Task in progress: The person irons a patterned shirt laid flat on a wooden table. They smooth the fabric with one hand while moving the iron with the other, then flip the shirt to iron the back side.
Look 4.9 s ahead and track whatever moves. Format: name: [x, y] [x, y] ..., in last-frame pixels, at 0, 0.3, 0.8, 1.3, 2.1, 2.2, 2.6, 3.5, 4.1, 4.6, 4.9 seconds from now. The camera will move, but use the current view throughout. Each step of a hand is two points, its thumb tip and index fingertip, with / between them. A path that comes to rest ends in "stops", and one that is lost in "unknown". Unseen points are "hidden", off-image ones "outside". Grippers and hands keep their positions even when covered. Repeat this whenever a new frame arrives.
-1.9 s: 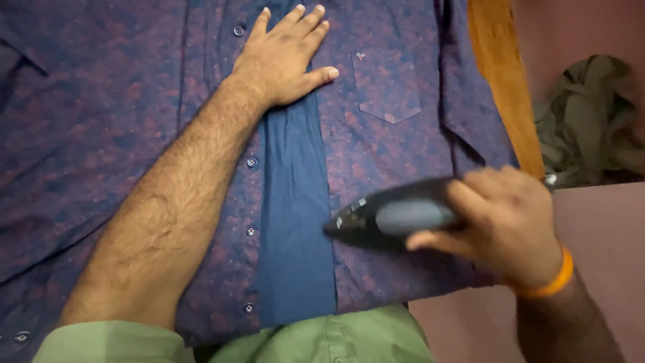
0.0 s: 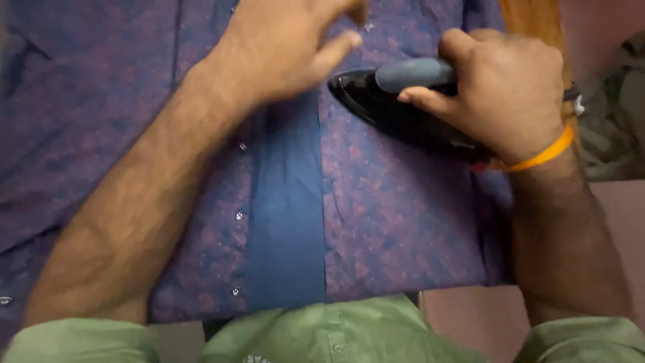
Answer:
black iron with grey handle: [428, 109] [415, 102] [415, 102] [424, 105] [415, 126] [415, 126] [415, 122] [411, 163] [407, 171] [435, 218] [443, 217]
left hand: [349, 46]/[349, 23] [310, 208]/[320, 198] [312, 200]/[321, 195] [323, 228]/[319, 213] [328, 223]/[340, 187] [330, 220]/[341, 180] [324, 220]/[319, 122] [320, 221]/[318, 132] [314, 189]/[310, 117] [342, 100]/[328, 83] [343, 93]/[334, 50]
right hand: [405, 100]/[452, 61] [391, 92]/[444, 55] [393, 93]/[446, 54] [406, 98]/[459, 58] [400, 138]/[450, 98] [399, 137]/[449, 97] [397, 132]/[449, 91] [407, 186]/[443, 145] [392, 193]/[428, 153] [413, 248]/[454, 213] [423, 242]/[470, 207]

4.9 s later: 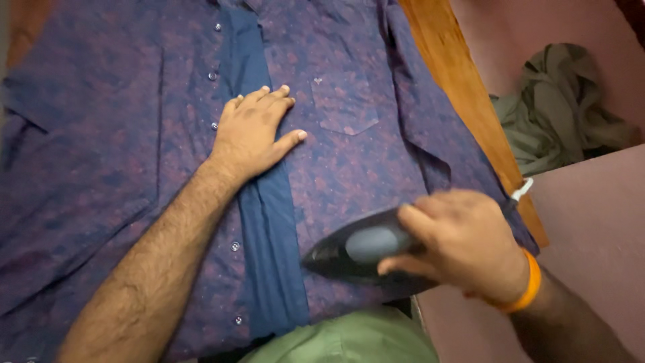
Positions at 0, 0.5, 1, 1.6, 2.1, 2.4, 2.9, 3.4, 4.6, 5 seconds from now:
black iron with grey handle: [398, 244] [355, 111] [346, 100] [342, 121] [350, 106] [351, 107] [357, 113] [356, 107] [400, 132] [395, 142]
purple patterned shirt with blue lining: [257, 171] [257, 171] [257, 171] [257, 171] [241, 167] [244, 171] [250, 170] [240, 169] [248, 174] [257, 160]
left hand: [301, 136]/[288, 98] [293, 108]/[285, 87] [271, 112]/[280, 84] [256, 108]/[271, 88] [241, 103]/[218, 64] [232, 97]/[201, 60] [182, 100]/[174, 53] [206, 203]/[218, 192] [193, 280]/[165, 207] [146, 319]/[135, 231]
right hand: [384, 270]/[420, 232] [335, 115]/[368, 81] [329, 107]/[363, 72] [322, 130]/[350, 97] [333, 103]/[365, 72] [335, 105]/[367, 74] [338, 107]/[369, 79] [338, 100]/[372, 71] [386, 131]/[424, 105] [385, 154]/[408, 125]

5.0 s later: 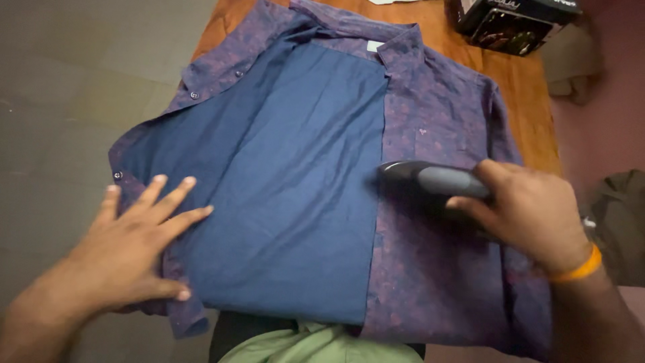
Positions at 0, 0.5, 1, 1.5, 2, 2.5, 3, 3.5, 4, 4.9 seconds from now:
black iron with grey handle: [466, 197] [307, 251] [306, 266] stops
purple patterned shirt with blue lining: [328, 176] [352, 177] [352, 177] [330, 171] [333, 177] [340, 177] [338, 175] [337, 184] stops
left hand: [185, 290]/[201, 208] [247, 169]/[236, 153] [298, 109]/[292, 91] [295, 109]/[289, 89] [294, 107]/[288, 87] [297, 108]/[290, 87] [299, 110]/[293, 89] [301, 113]/[293, 78] [295, 109]/[287, 77] [291, 114]/[284, 82]
right hand: [450, 205]/[480, 184] [282, 263]/[293, 232] [384, 238]/[385, 218] [424, 260]/[447, 255] [537, 258]/[534, 238] [533, 280]/[553, 277] [434, 178]/[434, 133] [425, 134]/[431, 95] [344, 310]/[332, 215] [516, 67]/[531, 71]

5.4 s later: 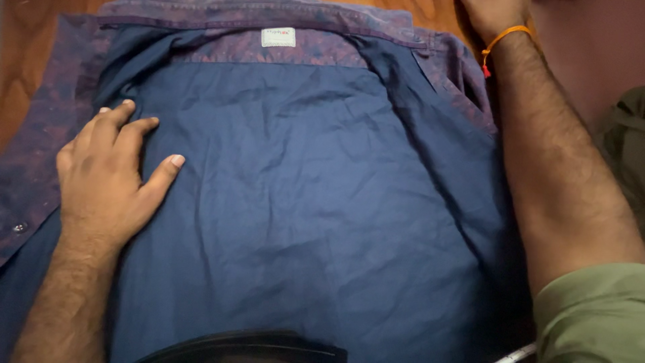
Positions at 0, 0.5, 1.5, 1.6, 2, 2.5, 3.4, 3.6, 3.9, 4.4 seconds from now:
black iron with grey handle: [252, 349] [252, 349] [239, 352] [239, 334] [302, 164] [315, 208] [345, 144] [332, 208] [297, 320] [369, 116]
left hand: [179, 162]/[150, 123] [178, 162]/[149, 122] [173, 149]/[142, 116] [169, 147]/[140, 116] [163, 153]/[136, 124] [161, 161]/[131, 125] [184, 152]/[142, 116] [184, 155]/[145, 109] [186, 152]/[154, 106] [193, 159]/[158, 105]

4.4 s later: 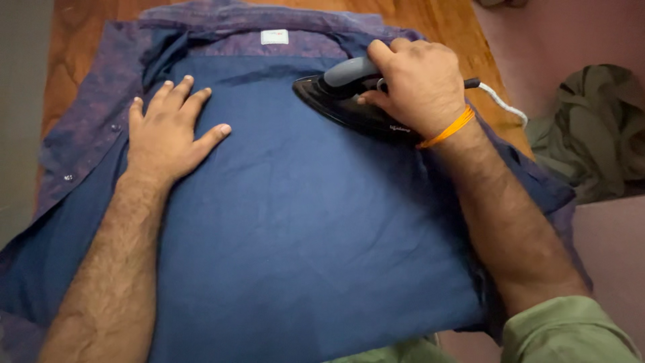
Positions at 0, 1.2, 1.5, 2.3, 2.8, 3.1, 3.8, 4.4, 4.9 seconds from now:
black iron with grey handle: [365, 99] [338, 133] [309, 211] [344, 126] [294, 264] [317, 168] [302, 223] [334, 133] [318, 174]
right hand: [360, 100]/[381, 65] [325, 135]/[345, 108] [293, 228]/[305, 202] [328, 136]/[350, 104] [279, 298]/[285, 262] [303, 187]/[318, 152] [293, 244]/[301, 212] [318, 145]/[341, 112] [301, 190]/[318, 160]

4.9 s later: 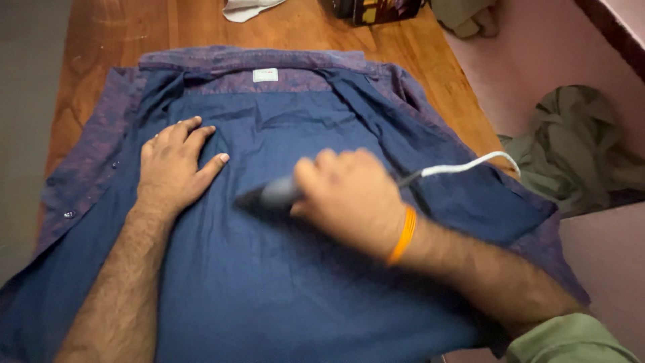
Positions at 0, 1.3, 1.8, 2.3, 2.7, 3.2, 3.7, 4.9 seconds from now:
black iron with grey handle: [314, 197] [358, 127] [351, 136] [309, 226] [313, 226] [349, 178] [354, 160] [316, 248]
left hand: [225, 160]/[209, 129] [228, 159]/[210, 126] [226, 158]/[214, 127] [231, 160]/[217, 129] [236, 164]/[221, 130] [236, 166]/[224, 131] [229, 157]/[219, 129] [261, 174]/[250, 134]
right hand: [297, 215]/[313, 186] [339, 125]/[370, 97] [332, 135]/[360, 109] [291, 245]/[306, 209] [295, 243]/[309, 209] [329, 179]/[354, 150] [331, 156]/[364, 129] [300, 266]/[316, 232]

